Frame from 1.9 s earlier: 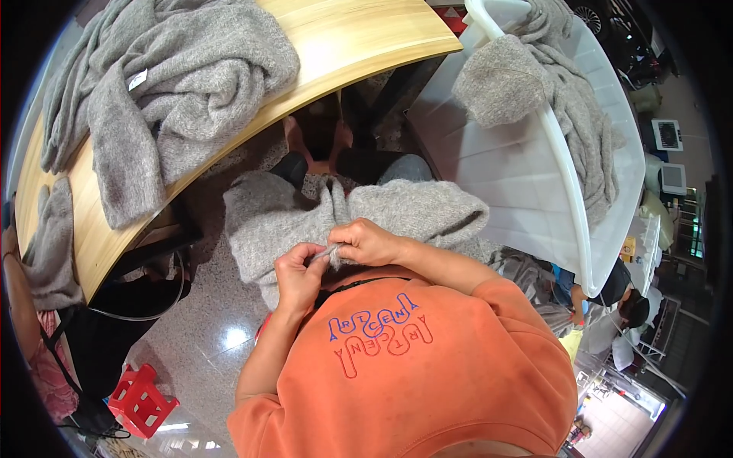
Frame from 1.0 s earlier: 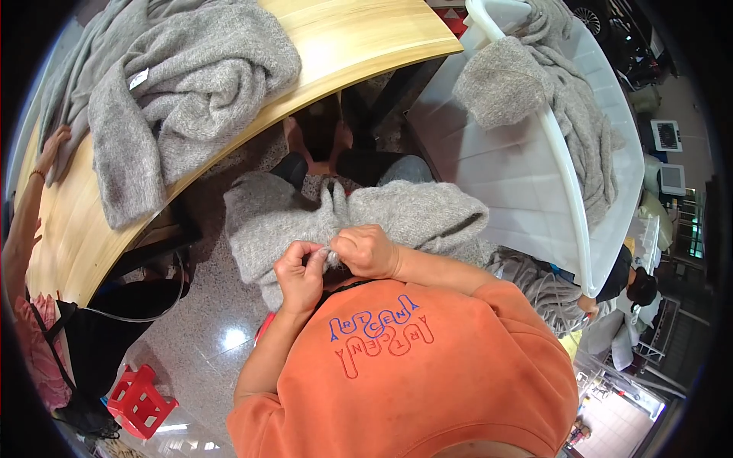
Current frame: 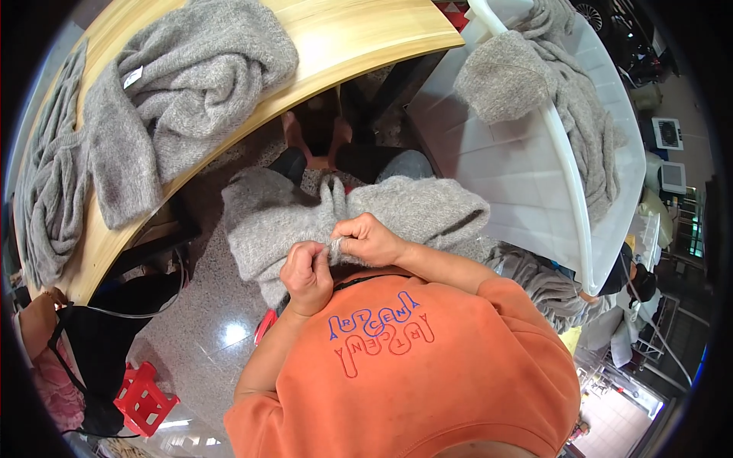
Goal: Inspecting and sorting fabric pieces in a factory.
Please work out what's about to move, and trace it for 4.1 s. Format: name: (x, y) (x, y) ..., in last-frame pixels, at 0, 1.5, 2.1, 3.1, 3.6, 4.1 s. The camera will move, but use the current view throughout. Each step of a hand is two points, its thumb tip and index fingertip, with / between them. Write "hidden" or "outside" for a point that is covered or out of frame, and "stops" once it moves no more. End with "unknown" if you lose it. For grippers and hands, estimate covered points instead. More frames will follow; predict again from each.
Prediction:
grey knit cardigan: (344, 213) (354, 208) (357, 208) (360, 211) (368, 209) (353, 212)
left hand: (322, 248)/(320, 251) (326, 248)/(326, 251) (328, 242)/(330, 247) (330, 252)/(327, 254) (346, 241)/(347, 243) (331, 253)/(331, 247)
right hand: (339, 248)/(333, 248) (341, 259)/(335, 249) (342, 242)/(342, 243) (388, 211)/(378, 203) (367, 261)/(371, 259) (346, 251)/(339, 250)

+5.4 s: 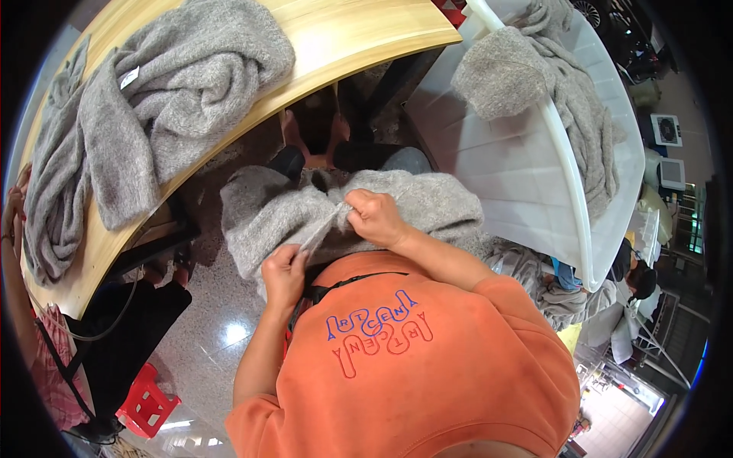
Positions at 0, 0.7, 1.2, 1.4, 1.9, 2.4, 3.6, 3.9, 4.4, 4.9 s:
grey knit cardigan: (341, 213) (346, 211) (346, 211) (347, 209) (356, 204) (348, 213) (340, 215) (343, 213) stops
left hand: (302, 249)/(303, 251) (308, 263)/(305, 265) (304, 253)/(307, 257) (304, 252)/(306, 256) (315, 255)/(315, 260) stops
right hand: (350, 215)/(348, 210) (325, 260)/(327, 258) (318, 266)/(328, 268) (316, 254)/(314, 256) (327, 257)/(327, 256) (377, 203)/(371, 200) (333, 267)/(325, 265) (328, 260)/(318, 252) (329, 257)/(324, 257) (332, 262)/(320, 253)

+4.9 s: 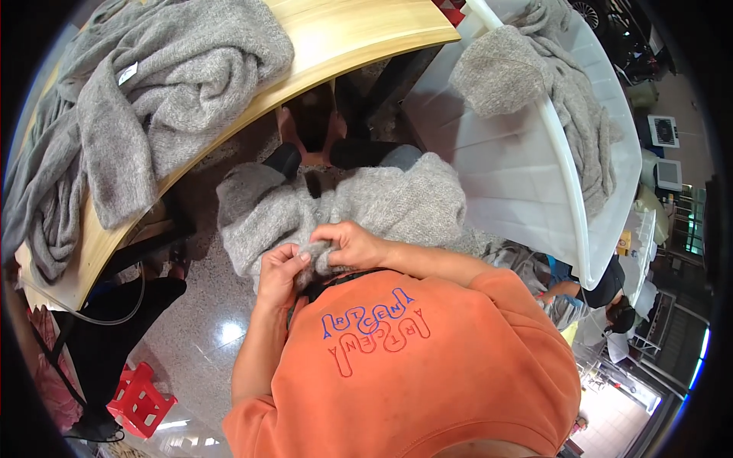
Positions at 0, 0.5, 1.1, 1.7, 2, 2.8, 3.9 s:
right hand: (328, 259)/(315, 249) (324, 263)/(317, 260) (325, 269)/(320, 265) (327, 259)/(317, 257) (324, 260)/(323, 254) (326, 252)/(330, 248) (325, 260)/(325, 255)

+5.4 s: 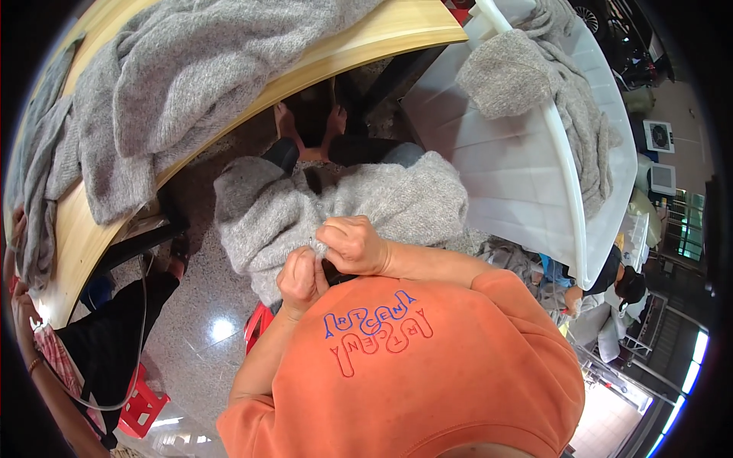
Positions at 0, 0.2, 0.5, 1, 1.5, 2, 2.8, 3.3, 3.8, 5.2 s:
grey knit cardigan: (339, 205) (343, 198) (444, 185) hidden (542, 19) stops
left hand: (315, 260)/(313, 255) (316, 255)/(301, 236) (313, 213)/(306, 197) unknown
right hand: (332, 247)/(327, 242) (341, 244)/(331, 235) (412, 238)/(414, 226) (526, 272)/(521, 268) (525, 268)/(519, 260) (489, 246)/(494, 238) (607, 216)/(624, 207) (625, 178)/(633, 178) (649, 231)/(649, 231) (591, 357)/(590, 354)

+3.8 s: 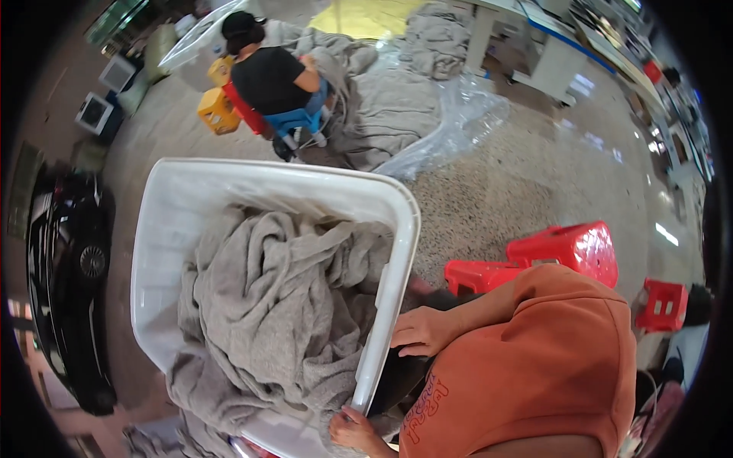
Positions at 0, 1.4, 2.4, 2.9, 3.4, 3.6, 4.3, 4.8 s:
grey knit cardigan: (208, 393) (208, 393) (208, 393) (208, 393) (208, 393) (208, 393) (156, 285) (175, 214)
grey knit cardigan: (269, 298) (269, 298) (269, 298) (254, 298) (194, 234) (216, 255) stops
left hand: (344, 408)/(345, 419) (307, 237)/(296, 246) (291, 308)/(292, 322) (231, 338)/(248, 358) (171, 202)/(173, 208) (145, 283)/(138, 290) (161, 197)/(162, 197) (221, 304)/(223, 321)
right hand: (404, 354)/(396, 344) (456, 79)/(455, 84) (289, 123)/(284, 123) (175, 179)/(163, 183) (163, 178)/(162, 178) (162, 181)/(162, 181) stops

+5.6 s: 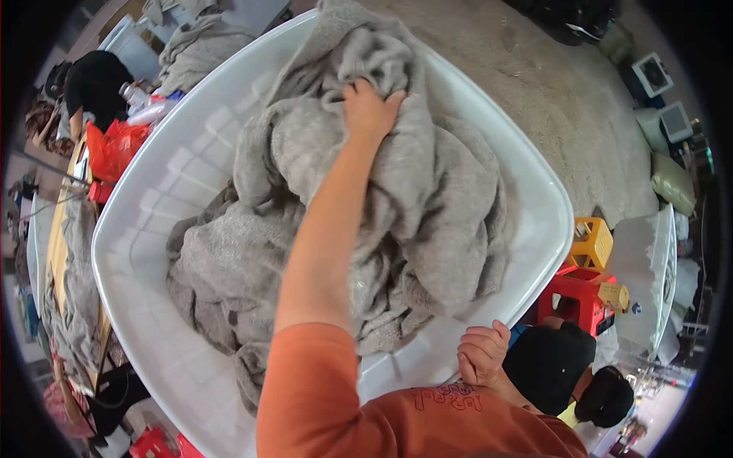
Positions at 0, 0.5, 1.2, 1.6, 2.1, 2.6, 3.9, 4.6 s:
grey knit cardigan: (355, 126) (283, 169) hidden hidden hidden hidden hidden hidden
grey knit cardigan: (229, 263) (206, 251) (317, 180) (324, 202) stops
grey knit cardigan: hidden hidden (253, 376) (253, 376) (301, 358) (341, 369) (438, 319) (416, 253)
left hand: (397, 97)/(363, 82) (239, 250)/(230, 259) (380, 143)/(368, 135) (273, 312)/(235, 302) (325, 353)/(323, 351) (310, 332)/(292, 312) (519, 356)/(516, 342) (458, 271)/(457, 264)
right hand: (463, 351)/(464, 349) (447, 354)/(449, 352) (452, 359)/(454, 356) (441, 362)/(441, 359) (426, 371)/(424, 369) (434, 381)/(433, 380) (428, 377)/(425, 371) (479, 349)/(481, 344)

